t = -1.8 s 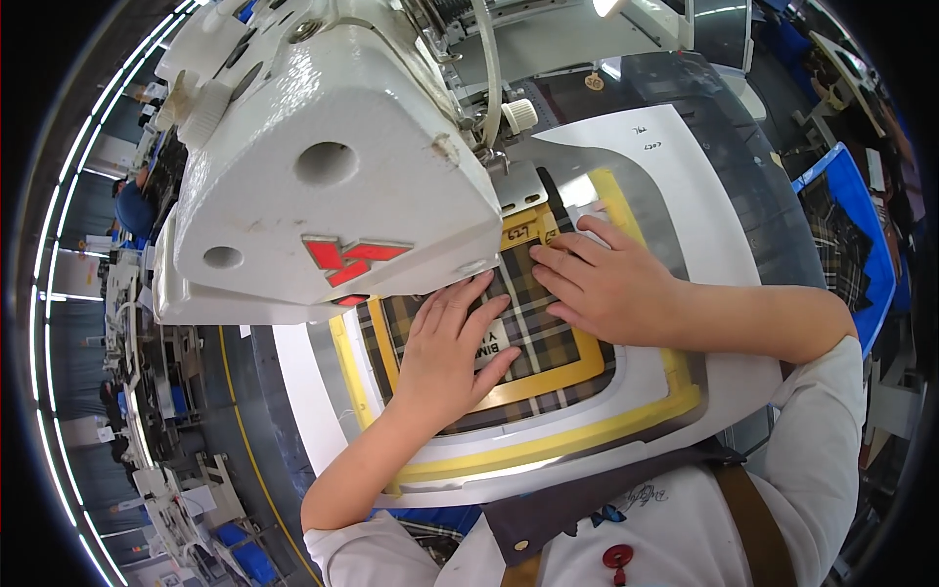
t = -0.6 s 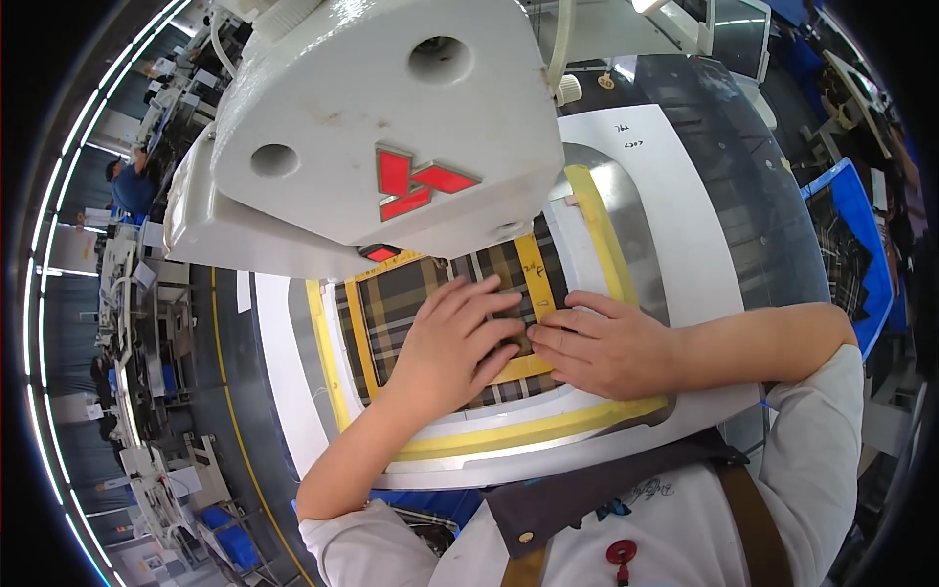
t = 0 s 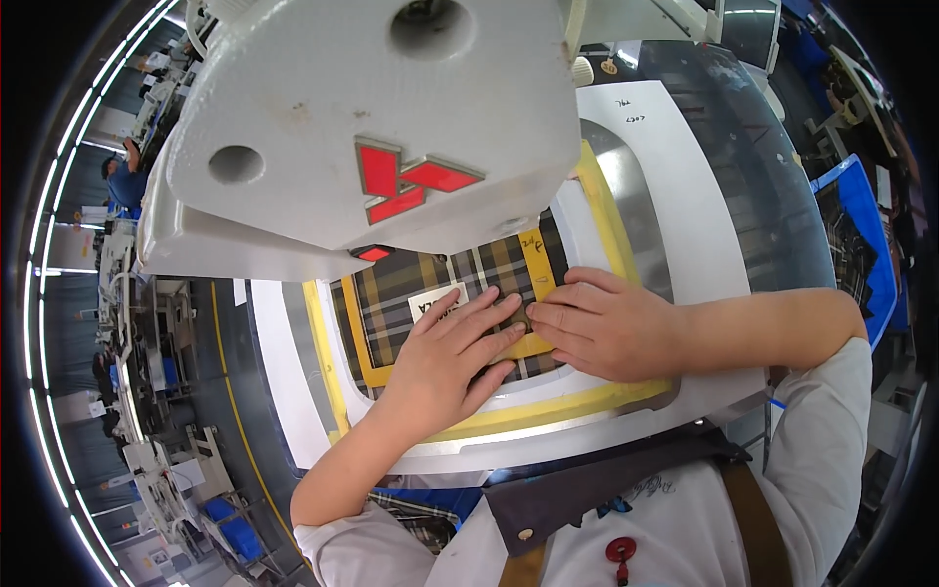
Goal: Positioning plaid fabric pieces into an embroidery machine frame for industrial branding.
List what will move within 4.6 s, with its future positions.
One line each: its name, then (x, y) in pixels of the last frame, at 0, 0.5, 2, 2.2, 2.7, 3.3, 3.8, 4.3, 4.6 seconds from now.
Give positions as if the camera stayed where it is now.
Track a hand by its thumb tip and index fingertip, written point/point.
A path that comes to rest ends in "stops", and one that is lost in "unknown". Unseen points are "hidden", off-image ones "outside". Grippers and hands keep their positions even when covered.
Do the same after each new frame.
plaid fabric piece with white label: (448, 305) (436, 281) (428, 256) (435, 255) (475, 204) (550, 222) (187, 444) (329, 552) (329, 552)
thin white backing sheet: hidden hidden hidden hidden hidden hidden (562, 377) (493, 418) (475, 421)
left hand: (503, 366)/(518, 329) (494, 322)/(500, 286) (547, 394)/(555, 365) (526, 403)/(535, 377) (443, 429)/(446, 413) (445, 430)/(439, 401) (221, 488)/(204, 469) (279, 485)/(259, 466) (471, 437)/(471, 390)
right hand: (562, 356)/(542, 326) (546, 306)/(534, 284) (546, 235)/(547, 228) (561, 228)/(558, 225) (623, 232)/(627, 219) (661, 326)/(672, 318) (591, 390)/(587, 371) (543, 412)/(510, 413) (501, 430)/(478, 415)

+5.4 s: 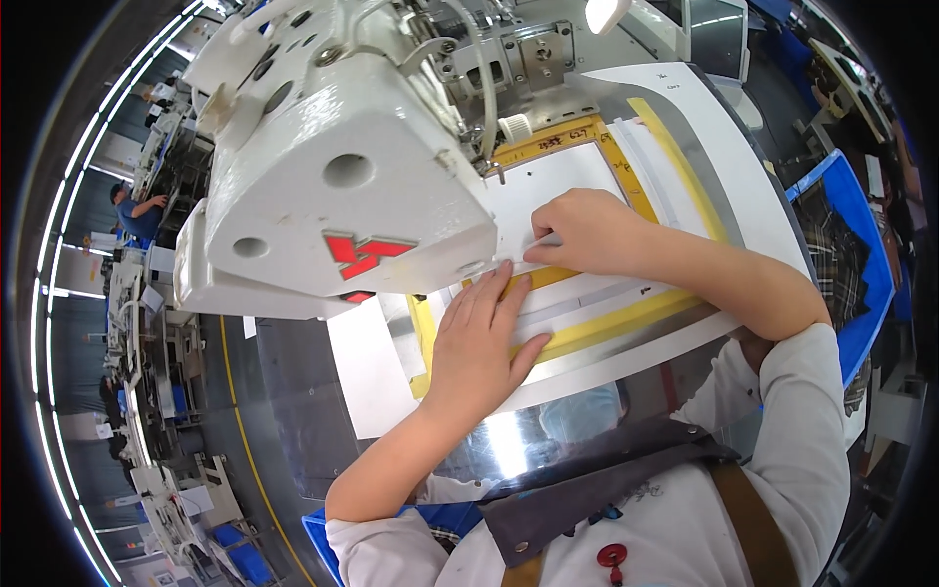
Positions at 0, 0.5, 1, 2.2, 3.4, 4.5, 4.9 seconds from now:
thin white backing sheet: (525, 242) (557, 232) stops
plain plaid fabric panel: hidden hidden hidden hidden hidden (414, 409) (443, 359)
left hand: (539, 337)/(523, 278) (533, 335)/(517, 276) (548, 356)/(542, 307) (568, 366)/(567, 339) (389, 432)/(394, 430) (394, 321)/(381, 305) (416, 243)/(400, 218)
right hand: (535, 254)/(555, 241) (598, 226)/(628, 213) (606, 238)/(620, 223) (626, 258)/(606, 230) (582, 421)/(556, 406) (487, 392)/(459, 390) (536, 330)/(506, 317)

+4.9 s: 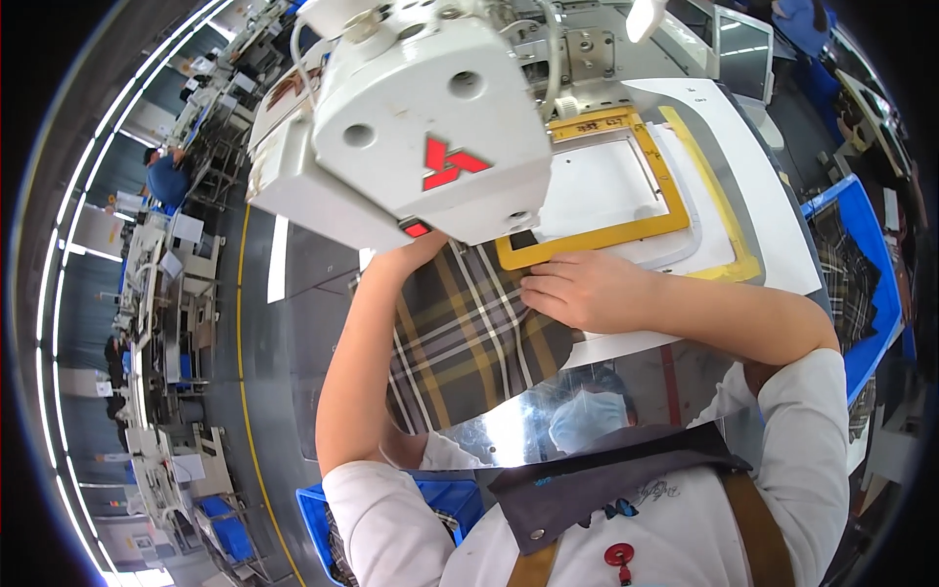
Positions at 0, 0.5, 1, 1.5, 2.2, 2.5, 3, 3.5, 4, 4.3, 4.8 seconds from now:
plain plaid fabric panel: (469, 330) (580, 268) (503, 340) (456, 349) (453, 381) (401, 382) (393, 400) (469, 376) (505, 376) (491, 387) (485, 381)
plain plaid fabric panel: hidden hidden hidden hidden (458, 484) (375, 459) (383, 457) (357, 401) (432, 445) (417, 458) (434, 439)
left hand: (455, 220)/(442, 197) (441, 225)/(440, 209) (404, 290)/(400, 292) (374, 326)/(375, 326) (355, 336)/(362, 344) (306, 388)/(314, 397) (307, 407)/(314, 425) (324, 437)/(334, 454) (394, 435)/(393, 448) (336, 443)/(339, 448) (411, 452)/(420, 450)
right hand: (561, 308)/(535, 293) (690, 281)/(675, 260) (630, 365)/(606, 357) (593, 357)/(565, 351) (601, 385)/(573, 385) (607, 368)/(586, 365) (526, 377)/(500, 377) (601, 334)/(572, 335) (634, 340)/(611, 342) (618, 338)/(590, 343) (608, 341)/(582, 347)

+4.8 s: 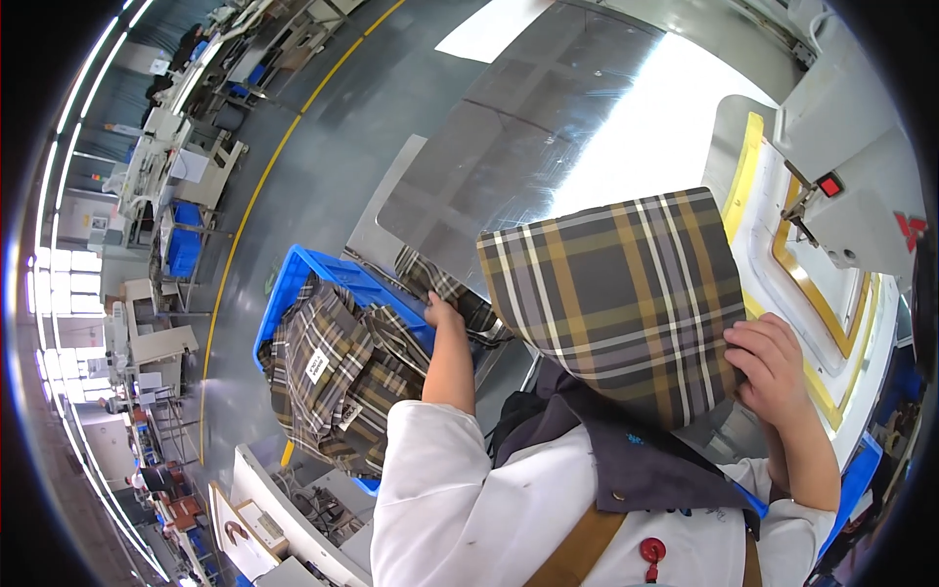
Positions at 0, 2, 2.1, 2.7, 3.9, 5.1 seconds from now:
plain plaid fabric panel: (616, 301) (771, 279) (787, 297) (780, 258) (807, 256) (807, 256)
left hand: (418, 289)/(426, 293) (663, 105)/(668, 86) (666, 124)/(673, 106) (674, 132)/(679, 118) (700, 333)/(740, 292) (689, 281)/(713, 260)
right hand: (741, 367)/(732, 355) (783, 371)/(785, 347) (799, 396)/(805, 374) (848, 239)/(851, 236) (778, 387)/(801, 365) (838, 495)/(834, 498)

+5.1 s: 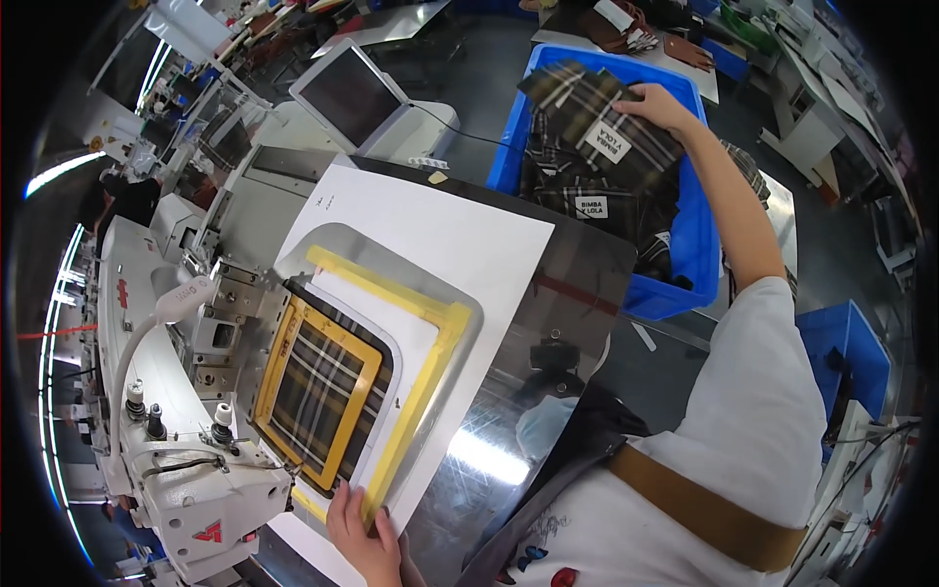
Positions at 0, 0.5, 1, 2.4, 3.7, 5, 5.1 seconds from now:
plaid fabric piece with white label: (602, 125) (623, 123) hidden hidden hidden hidden hidden
plaid fabric piece with white label: (590, 203) (593, 194) (564, 176) (328, 386) (323, 382) (321, 417) (322, 418)
left hand: (375, 510)/(356, 490) (379, 509)/(358, 488) (384, 511)/(361, 493) (317, 443)/(297, 428) (277, 425)/(276, 400) (291, 460)/(282, 449) (288, 459)/(278, 452)
right hand: (611, 108)/(618, 106) (592, 190)/(596, 168) (580, 117)/(576, 109) (360, 465)/(339, 459) (354, 447)/(340, 442) (321, 445)/(292, 433) (322, 446)/(293, 433)

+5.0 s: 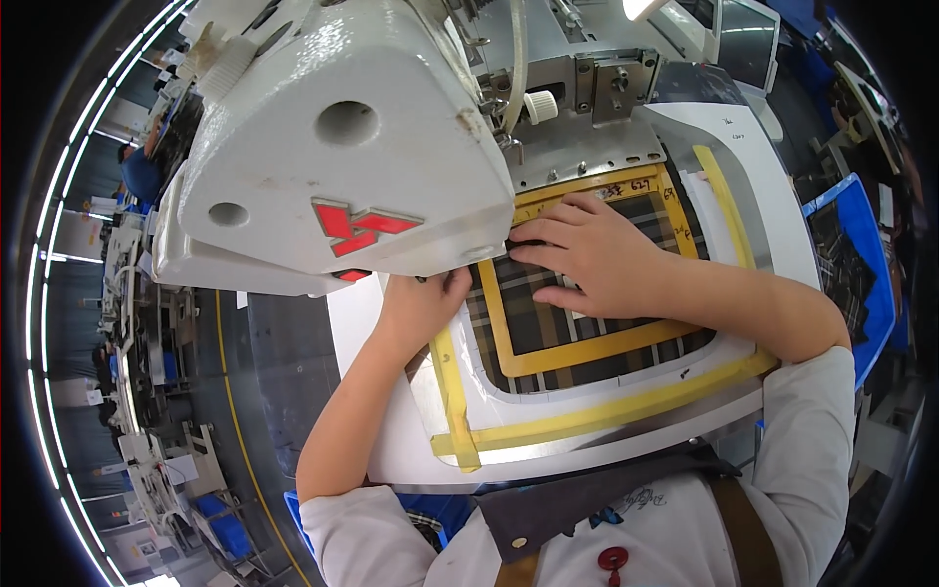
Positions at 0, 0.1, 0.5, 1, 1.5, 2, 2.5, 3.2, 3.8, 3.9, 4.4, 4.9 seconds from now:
plaid fabric piece with white label: (587, 279) (586, 280) (591, 274) (595, 277) (593, 275) (587, 274) (587, 275) (582, 275) (572, 272) (571, 272) (563, 268) (557, 251)
left hand: (462, 265)/(462, 246) (461, 262)/(456, 244) (501, 320)/(503, 286) (551, 318)/(561, 269) (550, 312)/(561, 267) (540, 313)/(552, 271) (602, 307)/(605, 254) (624, 302)/(616, 240) (623, 337)/(624, 288) (625, 355)/(627, 307) (625, 359)/(626, 300) (625, 324)/(615, 263)
right hand: (544, 294)/(523, 253) (544, 296)/(523, 255) (654, 269)/(649, 224) (661, 257)/(654, 218) (664, 251)/(656, 213) (657, 262)/(649, 224) (655, 265)/(647, 223) (650, 267)/(644, 236) (664, 335)/(654, 307) (664, 336)/(654, 308) (659, 327)/(650, 300) (651, 289)/(638, 264)

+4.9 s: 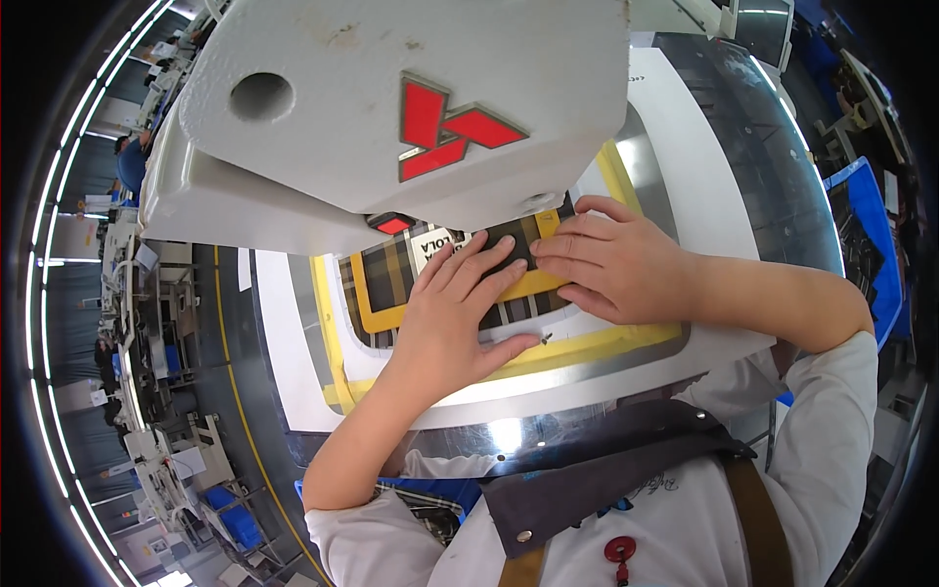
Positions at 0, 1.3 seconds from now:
plaid fabric piece with white label: (448, 257) (426, 301)
left hand: (533, 337)/(519, 267) (483, 344)/(472, 298)

